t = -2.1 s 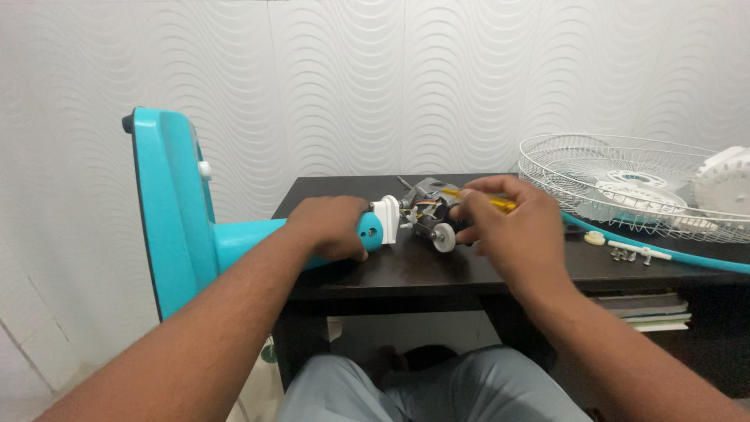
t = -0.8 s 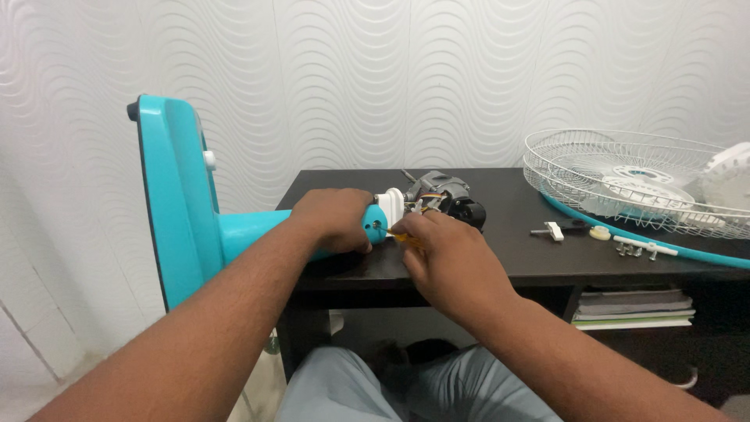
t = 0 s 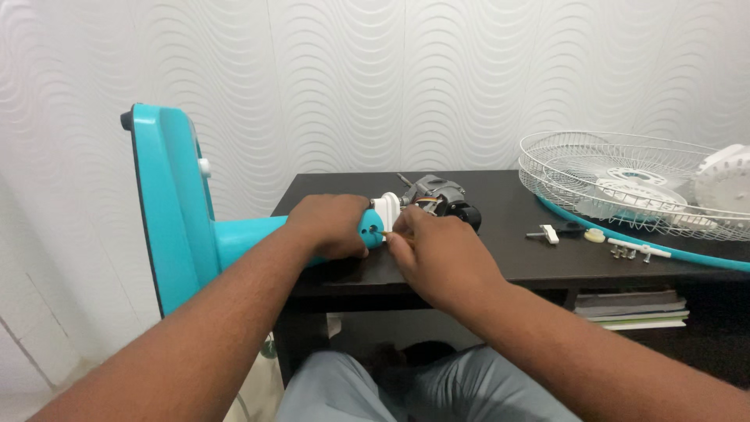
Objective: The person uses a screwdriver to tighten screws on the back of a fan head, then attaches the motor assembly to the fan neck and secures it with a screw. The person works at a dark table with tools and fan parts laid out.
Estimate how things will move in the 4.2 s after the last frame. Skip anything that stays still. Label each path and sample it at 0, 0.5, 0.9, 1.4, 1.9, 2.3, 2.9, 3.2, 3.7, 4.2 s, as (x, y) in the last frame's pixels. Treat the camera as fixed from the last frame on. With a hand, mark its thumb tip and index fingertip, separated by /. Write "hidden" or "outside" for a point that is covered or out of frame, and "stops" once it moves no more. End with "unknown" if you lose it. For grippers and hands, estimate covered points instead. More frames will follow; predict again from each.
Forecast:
yellow-handled screwdriver: (401, 237) (388, 237) (389, 238) (392, 235) (389, 239) (386, 241) stops
right hand: (388, 235)/(399, 230) (386, 232)/(393, 245) (392, 243)/(400, 237) (394, 231)/(394, 247) (410, 254)/(406, 244) (383, 241)/(384, 256) (394, 249)/(396, 251) (391, 247)/(380, 254) (399, 260)/(400, 258) (385, 248)/(381, 258)

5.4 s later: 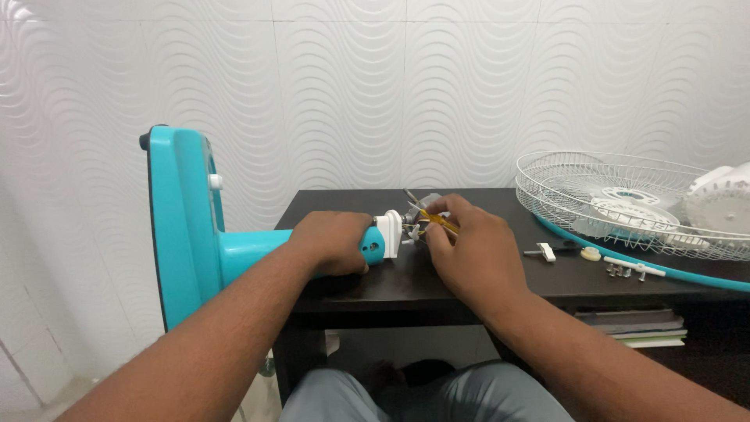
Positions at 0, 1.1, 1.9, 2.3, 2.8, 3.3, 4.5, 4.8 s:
yellow-handled screwdriver: (436, 219) (405, 255) (391, 252) (385, 250) (386, 251) hidden (388, 251) (387, 252)
right hand: (431, 227)/(431, 210) (400, 265)/(397, 247) (391, 280)/(392, 271) (391, 258)/(386, 256) (390, 254)/(394, 260) (408, 266)/(393, 250) (391, 255)/(390, 255) (386, 252)/(380, 258)

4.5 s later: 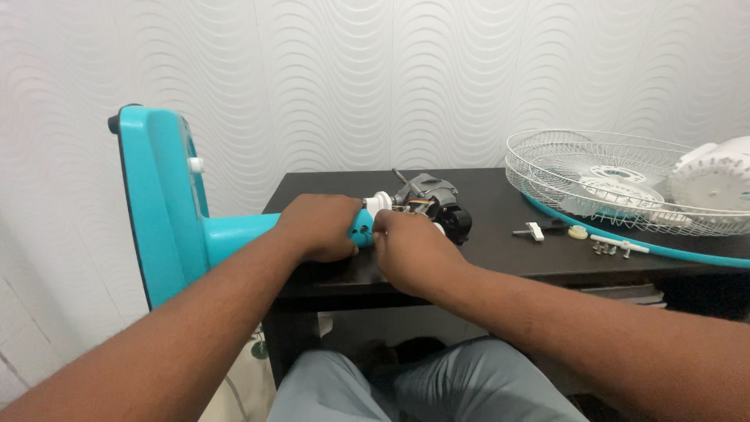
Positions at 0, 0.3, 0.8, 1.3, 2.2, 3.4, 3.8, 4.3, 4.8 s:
yellow-handled screwdriver: (377, 233) (376, 234) (406, 225) (473, 187) (468, 192) (460, 200) (437, 214) (445, 208) (443, 204)
turquoise fan stand with attached motor: (245, 234) (244, 233) (245, 235) (244, 236) (246, 227) (246, 215) (257, 203) stops
left hand: (350, 253)/(354, 217) (350, 253)/(358, 208) (354, 255)/(359, 207) (355, 251)/(361, 208) (360, 236)/(350, 202) (335, 235)/(331, 192) (304, 232)/(293, 188) (337, 238)/(290, 184) (309, 212)/(301, 202)
right hand: (380, 237)/(380, 237) (376, 234)/(370, 241) (417, 230)/(413, 214) (443, 189)/(452, 216) (428, 215)/(447, 204) (419, 233)/(446, 198) (418, 238)/(424, 224) (417, 236)/(428, 213) (415, 238)/(430, 197)

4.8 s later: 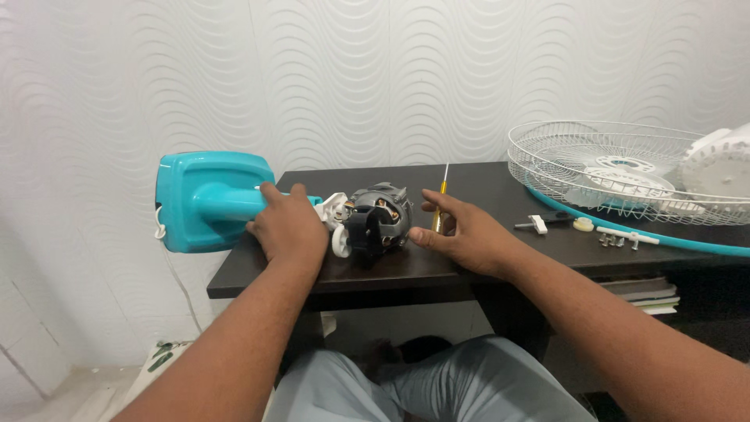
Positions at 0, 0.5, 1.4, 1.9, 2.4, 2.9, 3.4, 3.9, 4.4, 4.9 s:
yellow-handled screwdriver: (441, 198) (435, 204) (444, 203) (435, 202) (437, 202) (451, 197) (469, 197) (444, 203) (454, 207) (450, 207)
turquoise fan stand with attached motor: (248, 204) (255, 163) (339, 153) (329, 162) (331, 163) (337, 164) (338, 160) (355, 154) stops
left hand: (304, 209)/(297, 199) (304, 202)/(303, 163) (351, 204)/(363, 152) (328, 198)/(342, 163) (407, 246)/(371, 197) (364, 230)/(352, 218) (353, 217)/(353, 203) (335, 204)/(331, 193) stops
right hand: (412, 234)/(428, 192) (408, 242)/(424, 200) (408, 256)/(430, 200) (405, 251)/(423, 225) (405, 247)/(429, 229) (439, 205)/(432, 213) (449, 203)/(445, 200) (435, 203)/(444, 235) (439, 194)/(433, 220) (437, 202)/(433, 229)

